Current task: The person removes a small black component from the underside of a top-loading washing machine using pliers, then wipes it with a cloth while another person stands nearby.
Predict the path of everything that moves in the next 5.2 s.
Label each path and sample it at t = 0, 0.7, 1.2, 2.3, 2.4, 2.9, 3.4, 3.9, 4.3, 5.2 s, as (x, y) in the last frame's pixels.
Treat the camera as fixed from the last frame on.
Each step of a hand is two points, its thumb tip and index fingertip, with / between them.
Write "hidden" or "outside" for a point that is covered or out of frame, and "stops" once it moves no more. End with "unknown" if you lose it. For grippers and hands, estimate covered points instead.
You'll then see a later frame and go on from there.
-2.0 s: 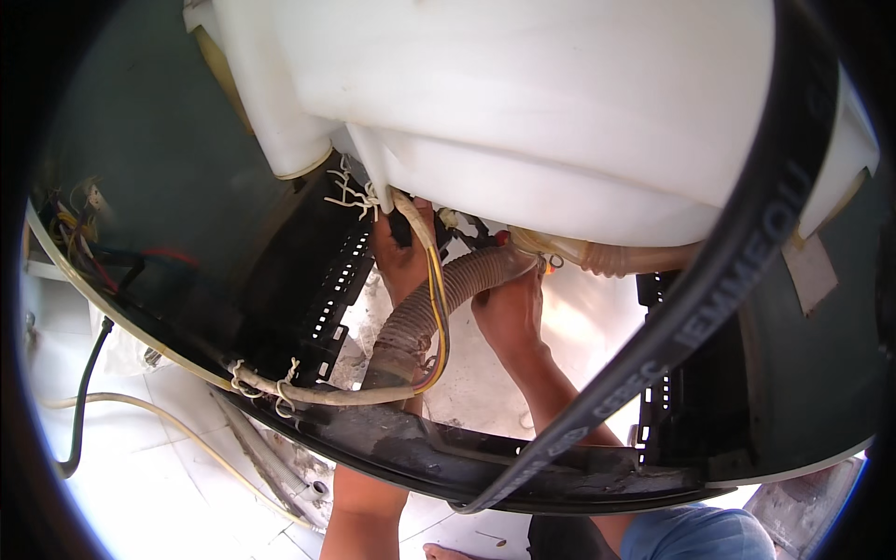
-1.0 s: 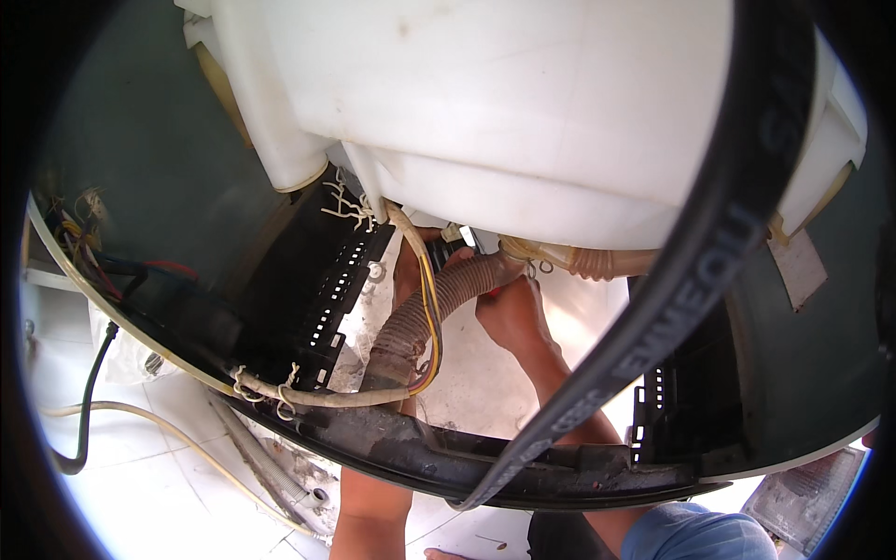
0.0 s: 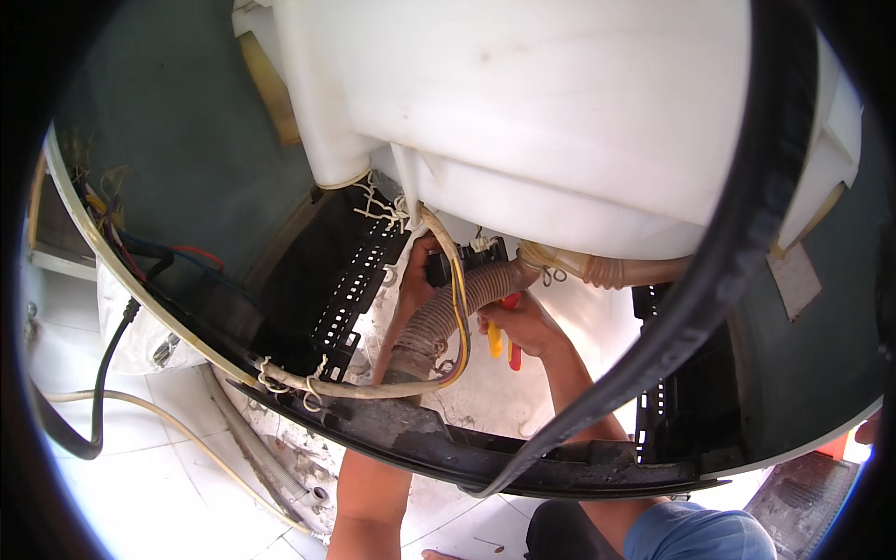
pliers with red and yellow handles: (503, 307) (511, 285) (517, 303) (513, 312) (514, 312) (499, 303) (504, 300) stops
small black motor component: (463, 262) (472, 247) (457, 249) (463, 245) (471, 246) (453, 244) (444, 250) (450, 251) (447, 249) (442, 257)
left hand: (467, 257)/(430, 232) (475, 257)/(444, 234) (475, 255)/(438, 228) (466, 253)/(446, 216) (472, 251)/(455, 214) (460, 242)/(450, 220) (439, 245)/(424, 224) (470, 254)/(403, 218) (464, 258)/(397, 209) (425, 252)/(397, 228)
right hand: (474, 309)/(477, 309) (497, 264)/(498, 253) (497, 299)/(500, 295) (488, 312)/(485, 313) (488, 317)/(494, 331) (491, 305)/(496, 299) (494, 302)/(499, 287) (520, 297)/(545, 262) (501, 302)/(517, 274) (495, 297)/(497, 282)

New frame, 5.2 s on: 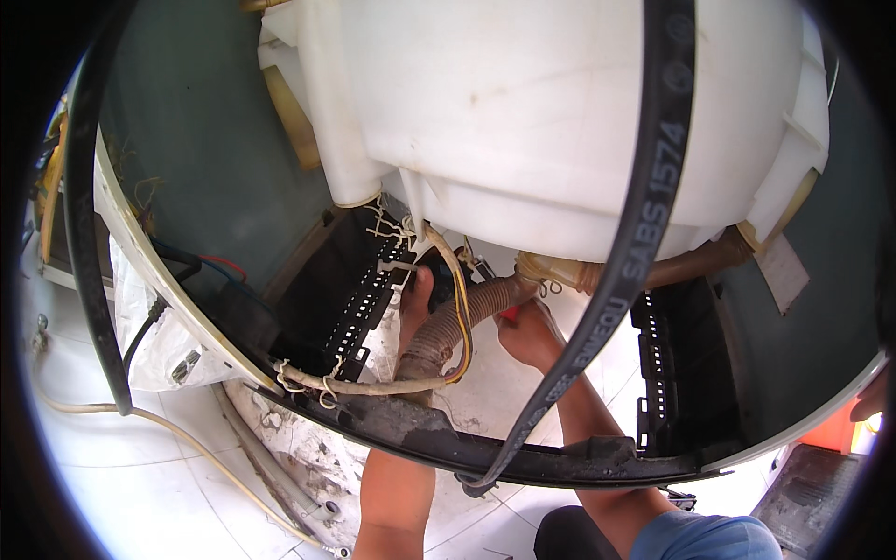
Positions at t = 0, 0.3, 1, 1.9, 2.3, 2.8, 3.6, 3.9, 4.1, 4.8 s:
pliers with red and yellow handles: (505, 314) (499, 315) (490, 336) (493, 324) (495, 318) (503, 320) (541, 345) (521, 343) (517, 340) (485, 333)
small black motor component: (444, 280) (439, 281) (440, 277) (433, 273) (424, 270) (438, 269) (434, 265) (427, 262) (433, 258) (434, 252)
left hand: (428, 276)/(400, 254) (438, 271)/(425, 250) (445, 277)/(439, 263) (401, 246)/(434, 251) (407, 239)/(432, 249) (423, 236)/(440, 248) (390, 246)/(443, 242) (392, 238)/(440, 240) (402, 235)/(443, 239) (425, 244)/(446, 243)
right hand: (496, 315)/(498, 301) (486, 316)/(487, 304) (479, 328)/(477, 311) (499, 319)/(489, 309) (494, 313)/(485, 291) (490, 313)/(485, 293) (523, 352)/(533, 339) (506, 361)/(506, 345) (505, 351)/(501, 337) (484, 354)/(474, 344)

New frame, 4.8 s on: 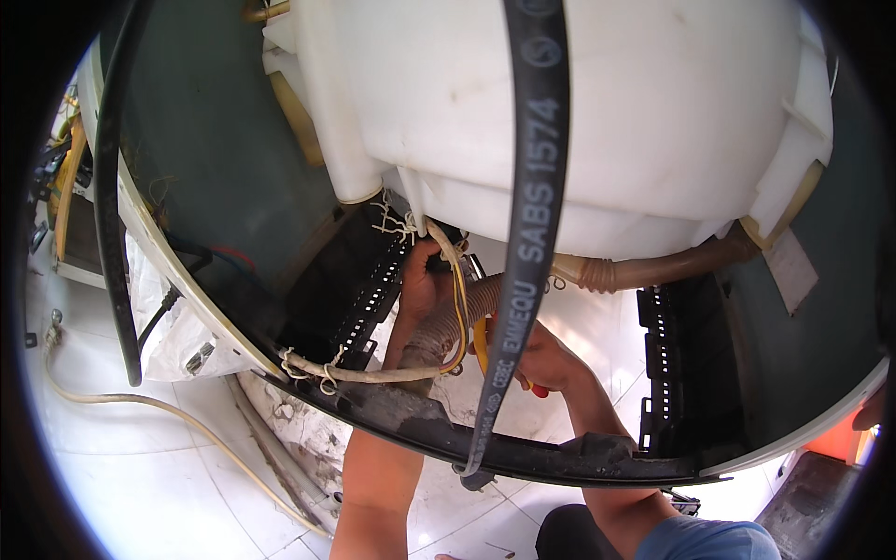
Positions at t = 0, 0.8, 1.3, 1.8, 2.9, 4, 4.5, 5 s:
pliers with red and yellow handles: (491, 328) (494, 327) (499, 322) (494, 333) (515, 312) (518, 299) (543, 331) (506, 272)
small black motor component: (442, 246) (440, 249) (436, 248) (438, 250) (438, 247) (446, 268) (450, 264) (457, 267)
left hand: (434, 239)/(455, 238) (444, 253)/(451, 246) (450, 249)/(436, 229) (456, 252)/(428, 220) (446, 249)/(435, 230) (415, 257)/(450, 246) (412, 274)/(439, 256) (428, 264)/(456, 265)
right hand: (489, 349)/(481, 339) (496, 353)/(480, 326) (498, 360)/(483, 324) (491, 364)/(473, 329) (513, 335)/(501, 310) (506, 305)/(509, 283) (541, 332)/(525, 321) (502, 290)/(508, 254)

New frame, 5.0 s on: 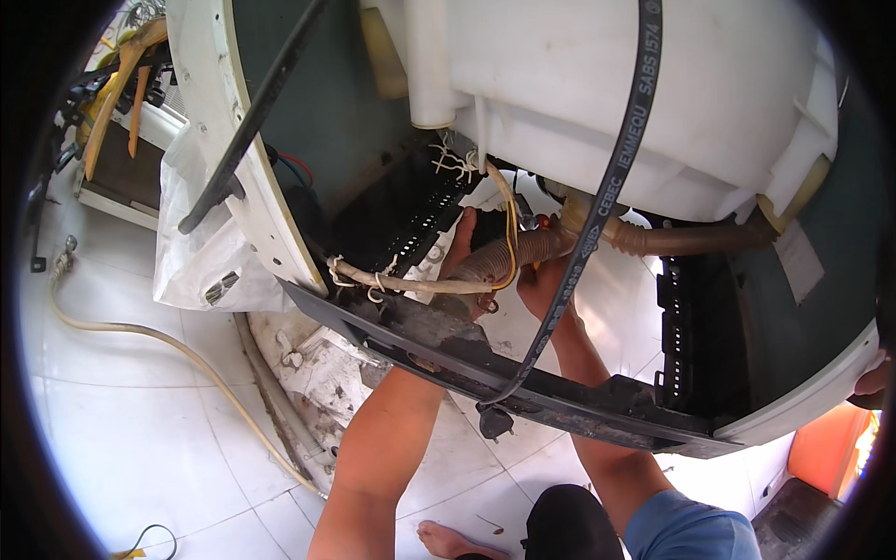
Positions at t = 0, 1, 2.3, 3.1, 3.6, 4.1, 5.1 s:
pliers with red and yellow handles: (536, 241) (558, 275) (545, 269) (545, 270) (544, 264) (540, 280) (572, 308)
small black motor component: (491, 228) (473, 225) (469, 208) hidden hidden hidden hidden
left hand: (464, 222)/(490, 227) (475, 222)/(467, 201) (493, 202)/(458, 179) unknown
right hand: (530, 258)/(541, 223) (547, 276)/(563, 255) (537, 271)/(550, 259) (530, 275)/(531, 255) (534, 270)/(530, 234) (525, 274)/(517, 258) (552, 315)/(572, 303)

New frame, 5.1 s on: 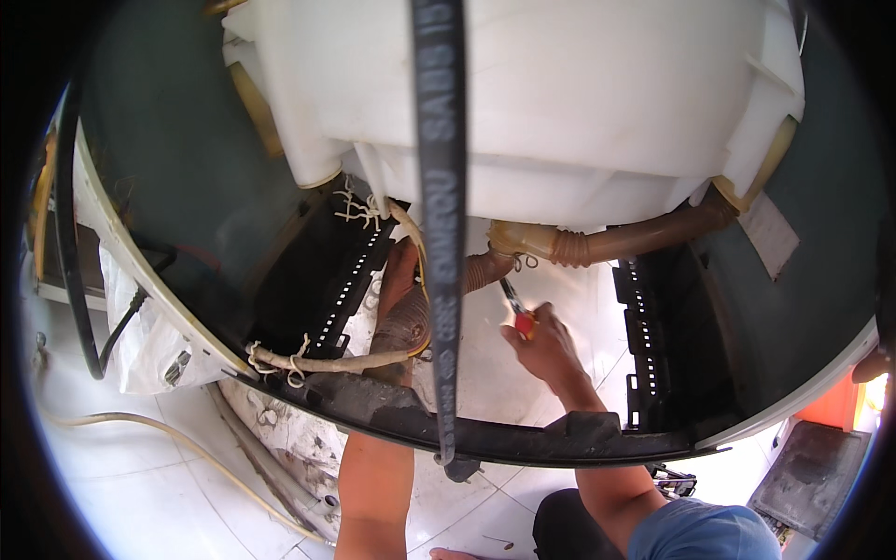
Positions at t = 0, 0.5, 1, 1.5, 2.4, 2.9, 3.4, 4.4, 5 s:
pliers with red and yellow handles: (525, 323) (596, 379) (590, 385) stops
small black motor component: hidden (423, 260) (424, 255) (445, 246) (443, 236) hidden hidden hidden (465, 246)
left hand: (402, 237)/(415, 232) (415, 249)/(420, 242) (442, 257)/(438, 243) (498, 245)/(469, 222) (452, 245)/(451, 233) (438, 283)/(431, 264) (454, 284)/(442, 261) (479, 251)/(479, 234) (474, 240)/(473, 229)
right hand: (509, 330)/(529, 312) (581, 383)/(605, 361) (553, 341)/(557, 330) (560, 338)/(566, 323) (549, 344)/(559, 328) (548, 333)/(557, 316) (547, 339)/(562, 322) (485, 278)/(502, 248) (464, 246)/(467, 234)

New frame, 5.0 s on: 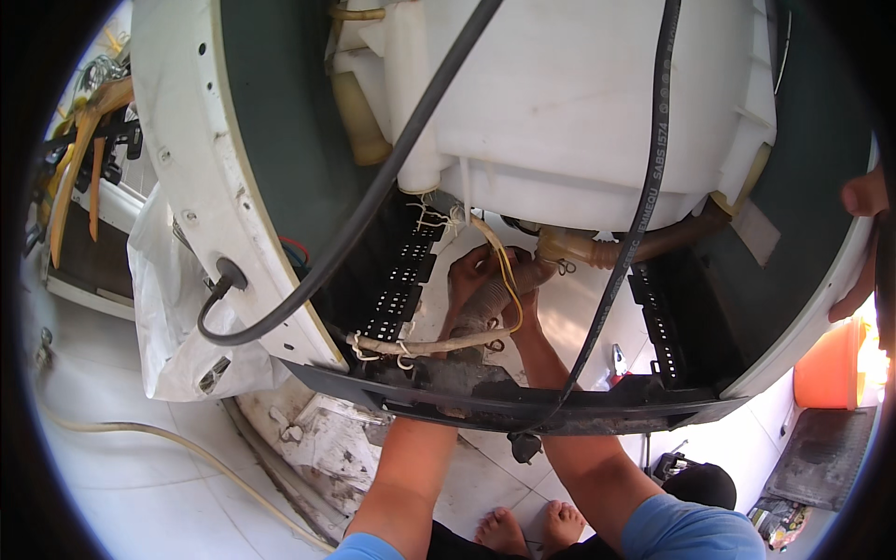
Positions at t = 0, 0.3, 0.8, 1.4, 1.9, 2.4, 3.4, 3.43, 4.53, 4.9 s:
small black motor component: (497, 262) (507, 258) (506, 252) (505, 257) (490, 268) (499, 267) (512, 262) (509, 262) (487, 269) (474, 270)
left hand: (505, 256)/(502, 247) (499, 257)/(499, 251) (494, 256)/(496, 252) (489, 247)/(492, 246) (477, 237)/(482, 242) (481, 243)/(487, 237) (493, 260)/(502, 244) (494, 261)/(504, 245) (453, 324)/(444, 304) (441, 317)/(437, 304)
right hand: (499, 262)/(499, 251) (506, 253)/(508, 254) (497, 250)/(500, 248) (506, 246)/(509, 229) (520, 247)/(479, 246) (532, 246)/(484, 249) (526, 260)/(496, 264) (530, 261)/(498, 266) (502, 260)/(490, 265) (501, 261)/(476, 272)

